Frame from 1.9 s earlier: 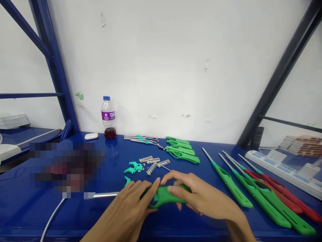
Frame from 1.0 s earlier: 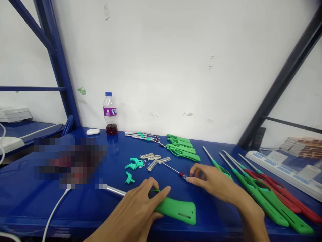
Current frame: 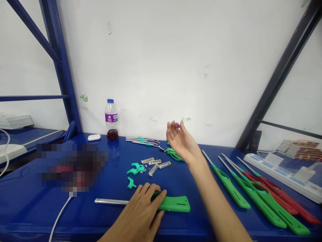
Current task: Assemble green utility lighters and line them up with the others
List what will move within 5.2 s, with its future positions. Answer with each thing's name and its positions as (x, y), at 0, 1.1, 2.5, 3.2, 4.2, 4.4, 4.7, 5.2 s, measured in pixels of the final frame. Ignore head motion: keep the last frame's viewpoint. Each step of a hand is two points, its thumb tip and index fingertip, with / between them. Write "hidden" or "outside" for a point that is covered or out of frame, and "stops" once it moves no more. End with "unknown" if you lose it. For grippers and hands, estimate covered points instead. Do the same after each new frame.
small red and blue screwdriver: (177, 126) hidden (200, 204) (201, 205) (203, 207) (202, 208) (203, 211) (207, 223)
right hand: (180, 117)/(176, 127) (152, 166)/(151, 168) (188, 195)/(189, 204) (190, 195)/(187, 202) (191, 196)/(187, 203) (190, 197)/(187, 203) (190, 198)/(185, 200) (193, 206)/(182, 199)

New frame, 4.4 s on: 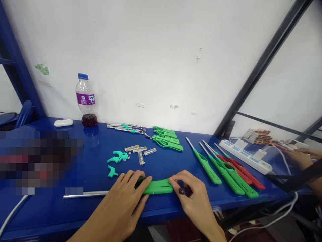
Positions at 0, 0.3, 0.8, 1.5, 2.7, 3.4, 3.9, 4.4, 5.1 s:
green utility lighter: (143, 188) (142, 187) (142, 186) (143, 186) (142, 187) (138, 183) stops
small red and blue screwdriver: (183, 189) (184, 191) (187, 201) (198, 157) (181, 158) (176, 158) (174, 162) (176, 161) (173, 161)
left hand: (144, 193)/(154, 179) (144, 193)/(155, 179) (143, 193)/(154, 178) (140, 192)/(161, 180) (140, 192)/(164, 182) (143, 188)/(158, 177) (137, 185)/(156, 178) stops
right hand: (173, 181)/(169, 186) (173, 181)/(167, 183) (175, 188)/(165, 183) (203, 138)/(198, 154) (181, 140)/(181, 158) (179, 142)/(170, 150) (170, 155)/(165, 154) (175, 153)/(167, 145) (173, 153)/(166, 145)

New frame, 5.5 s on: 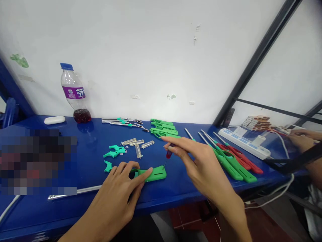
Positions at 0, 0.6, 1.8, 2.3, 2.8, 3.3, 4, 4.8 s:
small red and blue screwdriver: (169, 154) (170, 153) (170, 153) (172, 157) (171, 156) (173, 151) (171, 156) (175, 142)
right hand: (174, 147)/(160, 138) (168, 145)/(164, 145) (169, 141)/(174, 153) (171, 150)/(171, 156) (169, 147)/(182, 149) (172, 138)/(170, 139) (176, 150)/(165, 143) (177, 138)/(179, 140)

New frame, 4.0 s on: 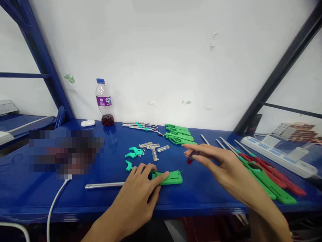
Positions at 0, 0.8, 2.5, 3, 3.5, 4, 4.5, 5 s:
green utility lighter: (151, 179) (152, 178) (146, 163) (164, 147) (163, 147) (163, 147) (152, 153) (124, 158)
small red and blue screwdriver: (190, 160) (192, 147) (182, 158) stops
left hand: (156, 184)/(171, 174) (155, 183)/(171, 172) (126, 168)/(146, 157) (138, 163)/(148, 150) (144, 167)/(155, 162) (145, 166)/(154, 164) (150, 161)/(150, 149) (131, 159)/(131, 156)
right hand: (194, 155)/(183, 148) (194, 143)/(196, 145) (167, 221)/(150, 155) (170, 172)/(159, 148) (168, 168)/(158, 152) (167, 170)/(156, 151) (156, 175)/(150, 149) (140, 170)/(132, 162)

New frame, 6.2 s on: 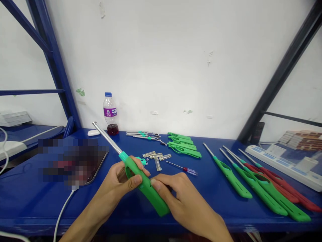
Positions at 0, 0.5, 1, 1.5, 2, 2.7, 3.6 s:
green utility lighter: (136, 172) (136, 164) (143, 165) (247, 165) (219, 166) hidden hidden
left hand: (145, 173)/(142, 172) (134, 161)/(137, 151) (142, 162)/(142, 154) (159, 182)/(146, 154) (152, 169)/(146, 158) (156, 180)/(154, 185) (155, 177)/(154, 178)
right hand: (151, 181)/(158, 202) (157, 183)/(155, 163) (168, 173)/(161, 164) (259, 164)/(257, 168) (219, 171)/(223, 162) (194, 156)/(194, 151) (191, 155)/(188, 150)

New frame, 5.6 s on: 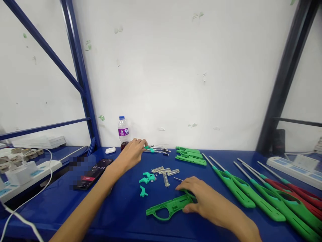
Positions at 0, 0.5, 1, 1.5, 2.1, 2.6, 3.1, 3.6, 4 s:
green lighter shell half, smooth side: (191, 195) (207, 191) stops
metal nozzle tube with teal collar and wires: (147, 148) (143, 191) (143, 207) (142, 205) (142, 208) (141, 208) (142, 207) (142, 202) (141, 205)
left hand: (148, 151)/(148, 147) (138, 190)/(141, 192) (138, 208)/(140, 211) (137, 207)/(143, 207) (136, 211)/(144, 201) (137, 212)/(145, 210) (137, 211)/(147, 205) (141, 203)/(149, 199) (139, 207)/(147, 204)
right hand: (185, 209)/(176, 192) (184, 214)/(178, 202) (174, 218)/(172, 210) (175, 214)/(177, 209) (175, 215)/(175, 207) (174, 214)/(177, 211) (174, 204)/(176, 209) (173, 190)/(175, 197) (172, 194)/(175, 201)

